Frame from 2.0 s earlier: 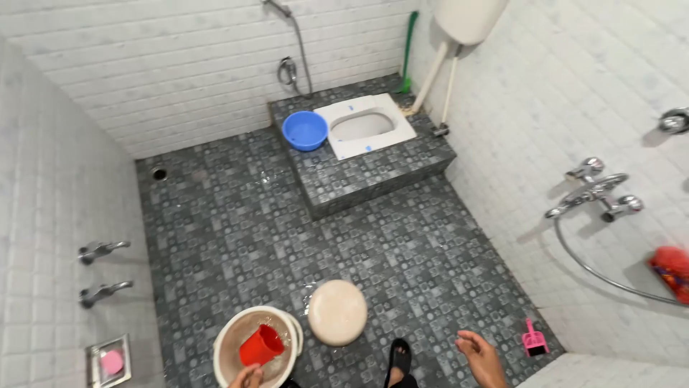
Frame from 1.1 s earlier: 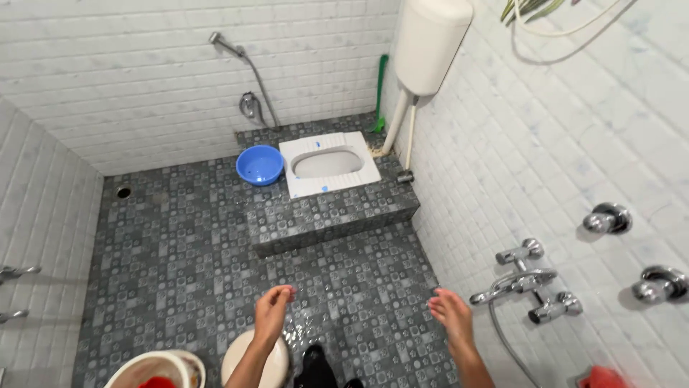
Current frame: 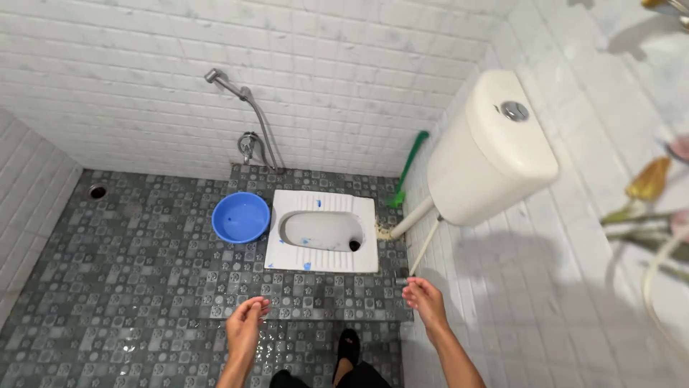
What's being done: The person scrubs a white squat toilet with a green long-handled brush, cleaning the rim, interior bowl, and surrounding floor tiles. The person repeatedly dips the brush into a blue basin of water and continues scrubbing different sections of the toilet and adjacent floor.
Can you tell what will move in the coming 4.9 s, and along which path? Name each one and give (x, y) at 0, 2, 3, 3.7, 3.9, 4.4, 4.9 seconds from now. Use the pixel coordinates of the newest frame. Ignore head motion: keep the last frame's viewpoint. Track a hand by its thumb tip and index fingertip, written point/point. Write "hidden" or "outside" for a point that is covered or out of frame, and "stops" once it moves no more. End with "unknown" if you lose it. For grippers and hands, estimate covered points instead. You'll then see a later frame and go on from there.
green long-handled toilet brush: (407, 169) (374, 146) (316, 286) (329, 273) (290, 273) (307, 273) (335, 271)
left hand: (259, 307)/(265, 300) (326, 266)/(331, 263) (299, 309)/(304, 309) (294, 295)/(298, 291) (290, 279)/(298, 280) (301, 285)/(306, 287) (296, 280)/(298, 277)
right hand: (414, 285)/(408, 282) (368, 127)/(373, 127) (318, 326)/(313, 303) (319, 288)/(315, 289) (296, 287)/(292, 291) (306, 291)/(302, 295) (320, 286)/(317, 291)

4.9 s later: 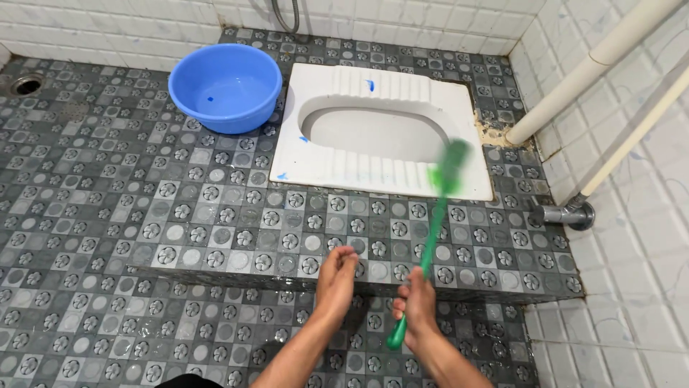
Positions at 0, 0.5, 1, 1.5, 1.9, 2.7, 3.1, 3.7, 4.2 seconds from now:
green long-handled toilet brush: (432, 239) (423, 241) (390, 245) (432, 240) (410, 231) (365, 219) (338, 222) (354, 243) (277, 284)
left hand: (353, 259)/(355, 252) (355, 254)/(355, 246) (374, 256)/(375, 249) (381, 257)/(383, 250) (370, 254)/(372, 245) (339, 241)/(342, 228) (337, 241)/(340, 227) (348, 249)/(350, 237) (352, 250)/(354, 239)
right hand: (408, 273)/(399, 284) (411, 273)/(402, 282) (409, 281)/(398, 294) (422, 273)/(411, 286) (407, 270)/(398, 281) (373, 261)/(365, 274) (355, 269)/(348, 282) (367, 319)/(363, 338) (337, 335)/(335, 344)

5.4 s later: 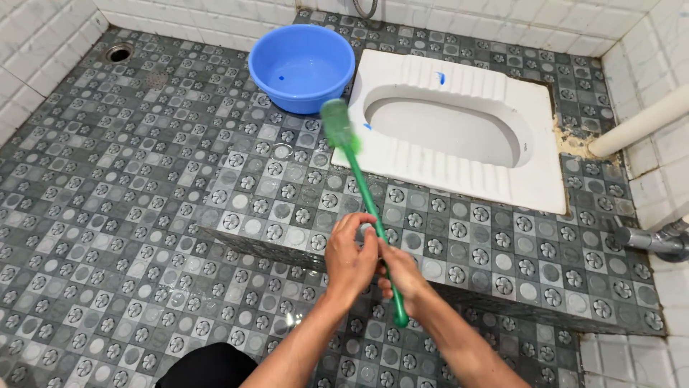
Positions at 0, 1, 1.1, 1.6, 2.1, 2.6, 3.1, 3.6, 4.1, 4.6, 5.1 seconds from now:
green long-handled toilet brush: (370, 206) (367, 162) (363, 154) (321, 138) (331, 138) (393, 180) (372, 206) (362, 215) (412, 236) (483, 246) (521, 276)
blue plastic basin: (301, 68) (301, 68) (301, 68) (235, 47) (202, 99) stops
left hand: (369, 235)/(378, 226) (345, 222)/(350, 213) (343, 221)/(348, 211) (312, 206)/(313, 194) (321, 204)/(317, 193) (341, 206)/(334, 196) (345, 211)/(332, 197) (379, 229)/(370, 219) (398, 229)/(391, 222) (396, 229)/(401, 224) (396, 229)/(402, 221)
right hand: (386, 234)/(382, 253) (370, 194)/(379, 179) (354, 188)/(370, 168) (324, 175)/(336, 154) (333, 176)/(348, 160) (395, 220)/(402, 203) (388, 248)/(393, 227) (383, 274)/(385, 249) (428, 294)/(429, 278) (467, 297)/(469, 286) (474, 315)/(465, 312)

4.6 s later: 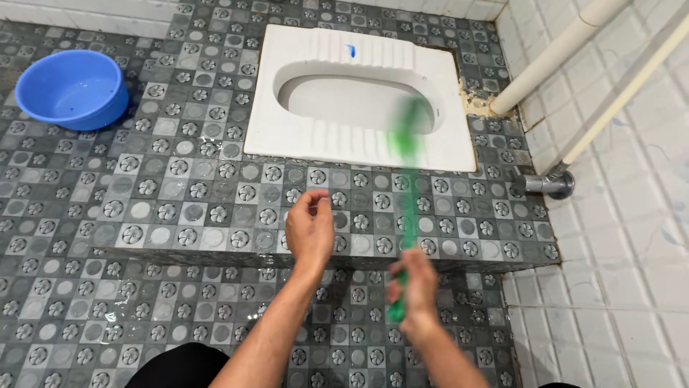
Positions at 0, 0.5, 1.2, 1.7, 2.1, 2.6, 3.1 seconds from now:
green long-handled toilet brush: (410, 207) (446, 228) (310, 258) (338, 231) (300, 222) (313, 206) (233, 229)
left hand: (324, 204)/(330, 197) (324, 203)/(329, 195) (320, 206)/(324, 198) (328, 225)/(302, 202) (317, 219)/(300, 192) (313, 213)/(301, 188) (247, 262)/(228, 237)
right hand: (400, 257)/(402, 246) (410, 273)/(402, 271) (333, 341)/(324, 345) (347, 291)/(340, 309) (327, 288)/(321, 295) (323, 269)/(316, 286) (279, 265)/(276, 289)

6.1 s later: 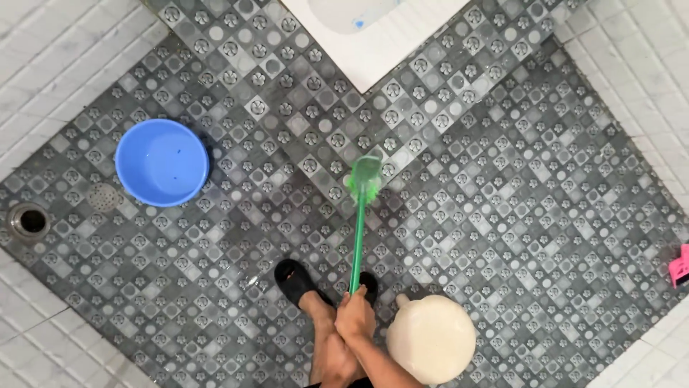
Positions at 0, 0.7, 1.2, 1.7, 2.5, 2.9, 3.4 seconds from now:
green long-handled toilet brush: (358, 242) (364, 232) (330, 187) (316, 181) (310, 122) (299, 112) (220, 29)
right hand: (350, 288)/(359, 291) (364, 279)/(373, 279) (312, 225)/(318, 231) (268, 188)/(269, 198) (268, 131)/(273, 142) (273, 149)/(284, 156) (237, 71)/(250, 77)

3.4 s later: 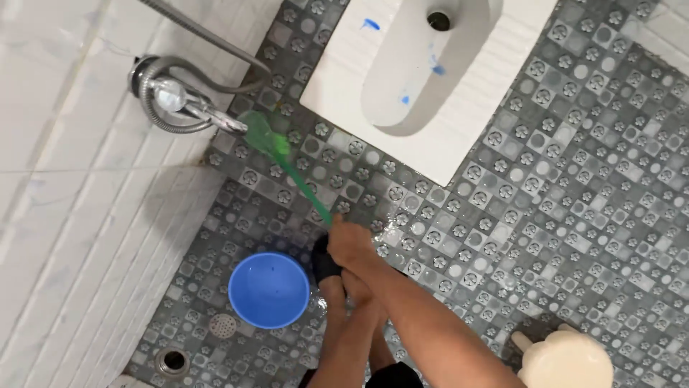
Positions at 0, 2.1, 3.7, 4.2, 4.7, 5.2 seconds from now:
green long-handled toilet brush: (308, 193) (303, 260) (388, 229) (414, 203) (439, 101) (442, 83)
left hand: (350, 258)/(360, 259) (335, 365)/(330, 362) (352, 310)/(345, 312) (368, 292)/(365, 273) (393, 288)/(392, 273) (392, 215)/(385, 195)
right hand: (340, 232)/(349, 225) (368, 293)/(369, 295) (413, 267)/(399, 263) (416, 267)/(415, 256) (458, 152)/(456, 135) (456, 124)/(455, 93)

